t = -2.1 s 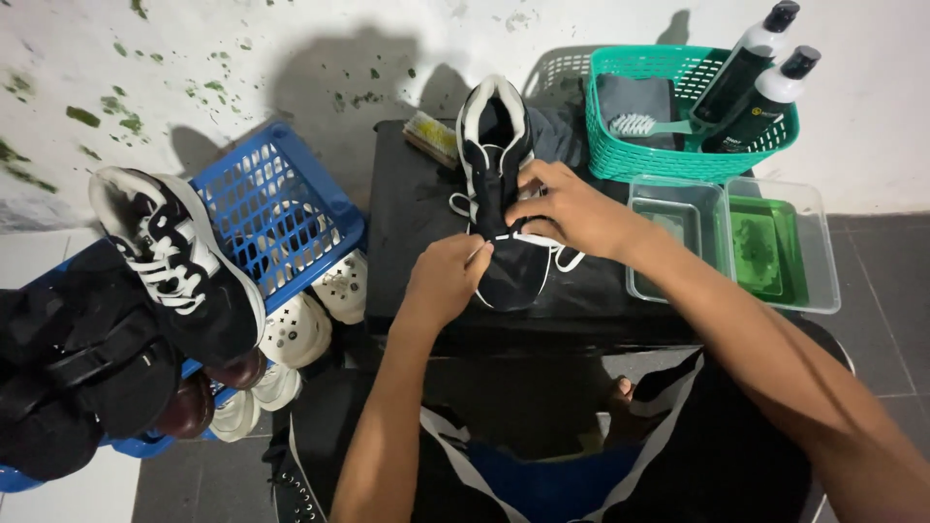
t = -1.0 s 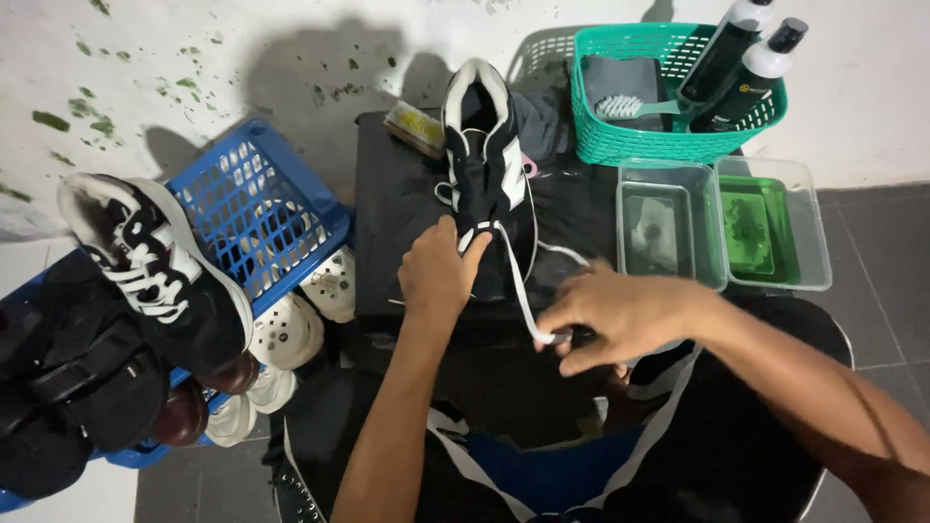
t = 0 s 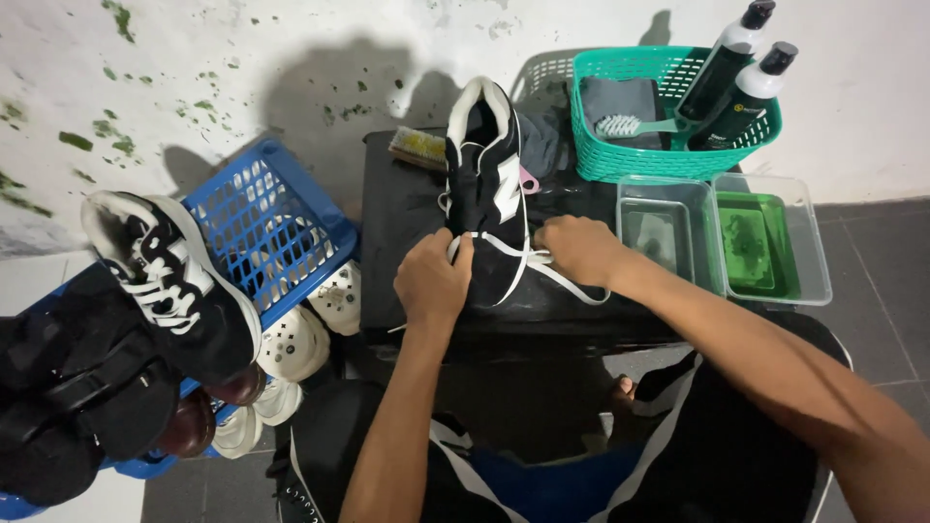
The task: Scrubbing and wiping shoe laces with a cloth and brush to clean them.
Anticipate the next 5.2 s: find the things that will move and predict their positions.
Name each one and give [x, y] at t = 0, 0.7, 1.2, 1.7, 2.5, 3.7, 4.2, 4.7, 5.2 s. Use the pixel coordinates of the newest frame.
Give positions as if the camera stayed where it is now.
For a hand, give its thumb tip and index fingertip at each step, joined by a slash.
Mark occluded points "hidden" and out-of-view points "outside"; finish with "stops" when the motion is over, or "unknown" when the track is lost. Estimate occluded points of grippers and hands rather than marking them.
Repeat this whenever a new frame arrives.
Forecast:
white shoelace: [541, 267] [552, 280] [544, 301] [533, 293] [527, 287] [522, 283] [521, 283] [522, 282] [528, 282]
right hand: [549, 260]/[550, 252] [535, 260]/[536, 256] [545, 281]/[552, 278] [545, 311]/[552, 309] [551, 329]/[571, 311] [531, 288]/[542, 284] [540, 295]/[549, 289] [524, 272]/[540, 263] [547, 307]/[562, 288]

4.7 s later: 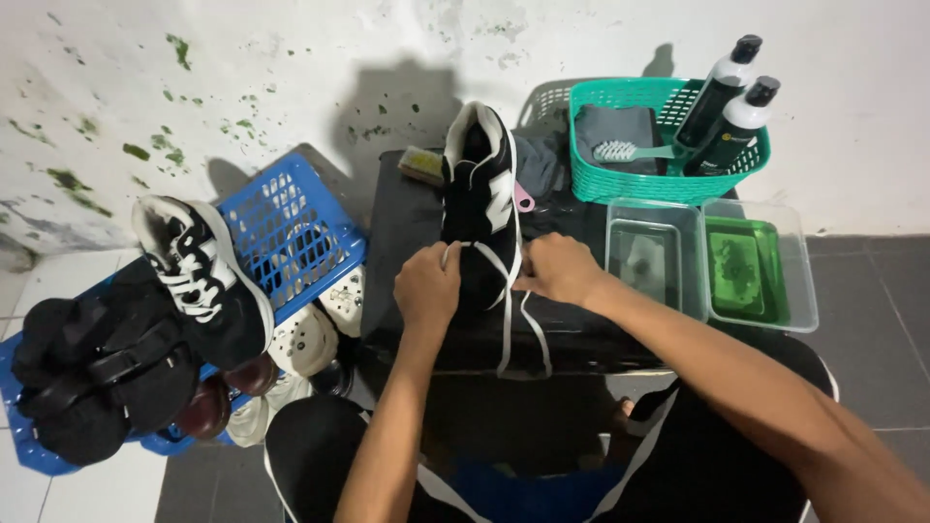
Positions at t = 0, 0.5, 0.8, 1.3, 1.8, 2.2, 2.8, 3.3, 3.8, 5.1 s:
black and white sneaker: [480, 203] [480, 200] [477, 197] [478, 199] [478, 198] [477, 194] [479, 195] [486, 182] [479, 190] [476, 193]
white shoelace: [510, 293] [515, 293] [512, 292] [509, 291] [511, 314] [513, 310] [513, 313] [519, 300] [528, 305] [529, 308]
left hand: [455, 244]/[446, 277] [461, 240]/[451, 278] [454, 239]/[444, 278] [453, 239]/[445, 279] [469, 247]/[458, 281] [471, 252]/[462, 274] [480, 279]/[463, 296] [493, 260]/[468, 275] [490, 247]/[482, 259] [498, 249]/[482, 264]
right hand: [512, 284]/[529, 276] [530, 318]/[549, 302] [531, 320]/[542, 316] [533, 307]/[536, 298] [478, 264]/[465, 219] [474, 244]/[450, 234] [483, 235]/[462, 236] [486, 219]/[471, 221] [467, 220]/[496, 218] [469, 227]/[490, 217]

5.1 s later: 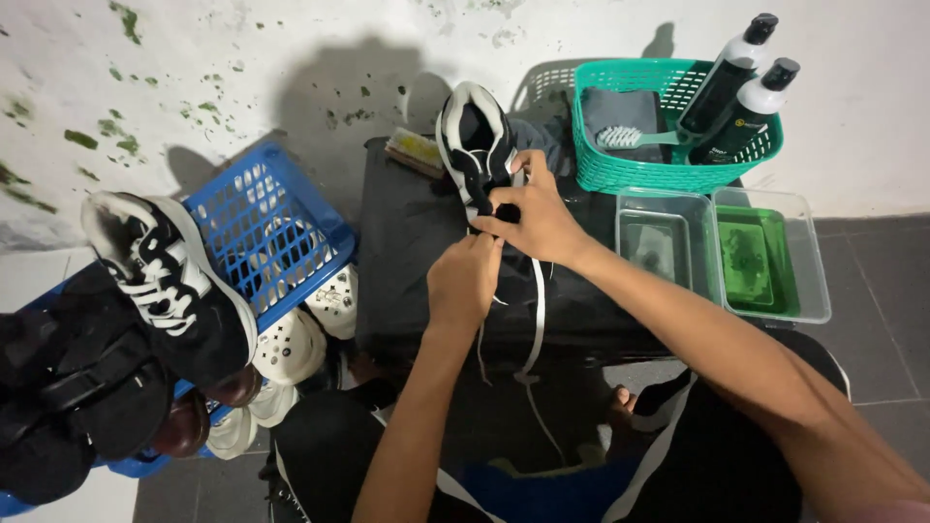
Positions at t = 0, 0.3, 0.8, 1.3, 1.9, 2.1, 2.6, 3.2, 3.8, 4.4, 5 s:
white shoelace: [539, 308] [540, 310] [541, 308] [540, 309] [538, 307] [539, 309] [524, 315] [520, 328] [522, 318] [515, 311] [522, 304]
left hand: [504, 246]/[486, 262] [502, 247]/[489, 263] [505, 277]/[491, 293] [527, 293]/[488, 304] [496, 271]/[488, 282] [495, 278]/[488, 288] [515, 350]/[515, 364] [488, 402]/[481, 392] [500, 248]/[476, 260] [497, 244]/[480, 250] [497, 292]/[485, 306]
right hand: [474, 223]/[497, 212] [477, 225]/[482, 202] stops

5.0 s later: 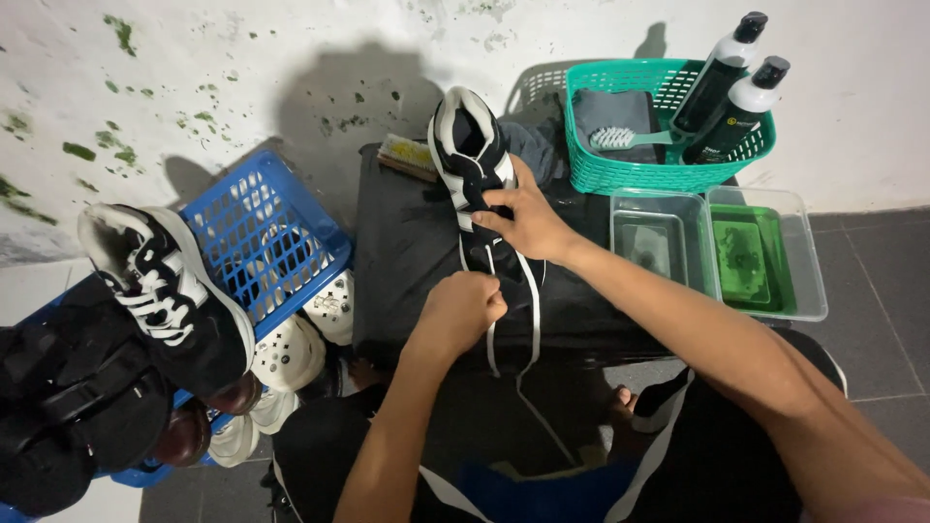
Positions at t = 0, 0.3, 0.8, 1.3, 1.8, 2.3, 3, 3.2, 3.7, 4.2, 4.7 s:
left hand: [492, 297]/[480, 311] [506, 320]/[495, 335] [497, 250]/[471, 258] [488, 269]/[480, 292] [493, 301]/[489, 319] [523, 286]/[482, 306] [493, 260]/[485, 286] [503, 276]/[488, 301] [506, 305]/[482, 322] [519, 290]/[482, 314] [491, 236]/[479, 249]
right hand: [467, 215]/[472, 212] [468, 210]/[470, 211] [467, 213]/[469, 209] [464, 214]/[471, 218] [467, 214]/[477, 215] [464, 210]/[469, 209] [467, 210]/[475, 215] [467, 209]/[473, 213] [474, 218]/[475, 221] [466, 211]/[477, 214] [471, 197]/[473, 192]

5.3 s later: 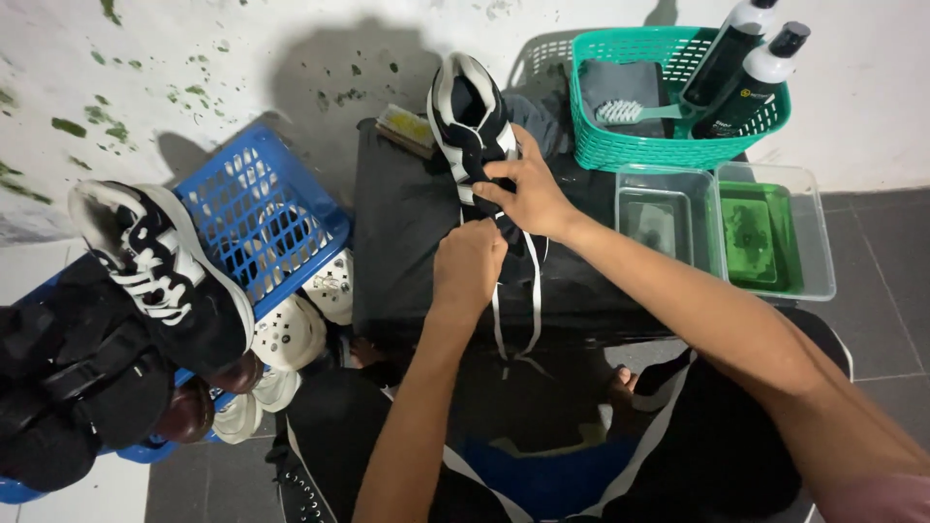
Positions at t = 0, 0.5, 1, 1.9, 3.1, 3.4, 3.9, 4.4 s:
left hand: [492, 238]/[487, 256] [500, 256]/[491, 277] [497, 234]/[480, 249] [494, 239]/[484, 263] [506, 231]/[498, 244] [502, 235]/[497, 246] [503, 225]/[490, 246] [495, 229]/[490, 254]
right hand: [467, 184]/[473, 179] [471, 184]/[476, 184] [466, 182]/[469, 179] [469, 186]/[473, 182] [510, 229]/[513, 190] [518, 191]/[517, 188] [495, 208]/[507, 207] [479, 206]/[498, 207]

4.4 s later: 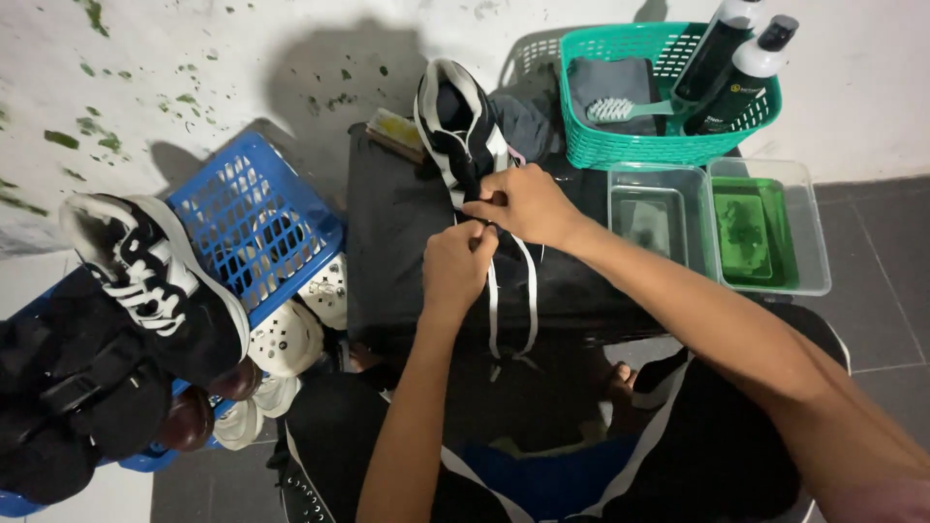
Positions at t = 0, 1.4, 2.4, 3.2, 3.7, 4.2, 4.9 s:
black and white sneaker: [469, 163] [472, 166] [472, 166] [497, 170] [505, 172] [483, 167] [483, 168]
white shoelace: [497, 282] [515, 257] [522, 267] [519, 277] stops
left hand: [486, 231]/[482, 257] [479, 209]/[500, 195] [514, 235]/[514, 263] [509, 228]/[508, 251] [509, 236]/[503, 265] [516, 188]/[437, 138] [501, 163]/[430, 114]
right hand: [469, 210]/[489, 210] [532, 248]/[509, 221] [522, 217]/[531, 228] [536, 232]/[519, 240] [527, 229]/[522, 245] [520, 227]/[498, 231] [525, 229]/[502, 230]

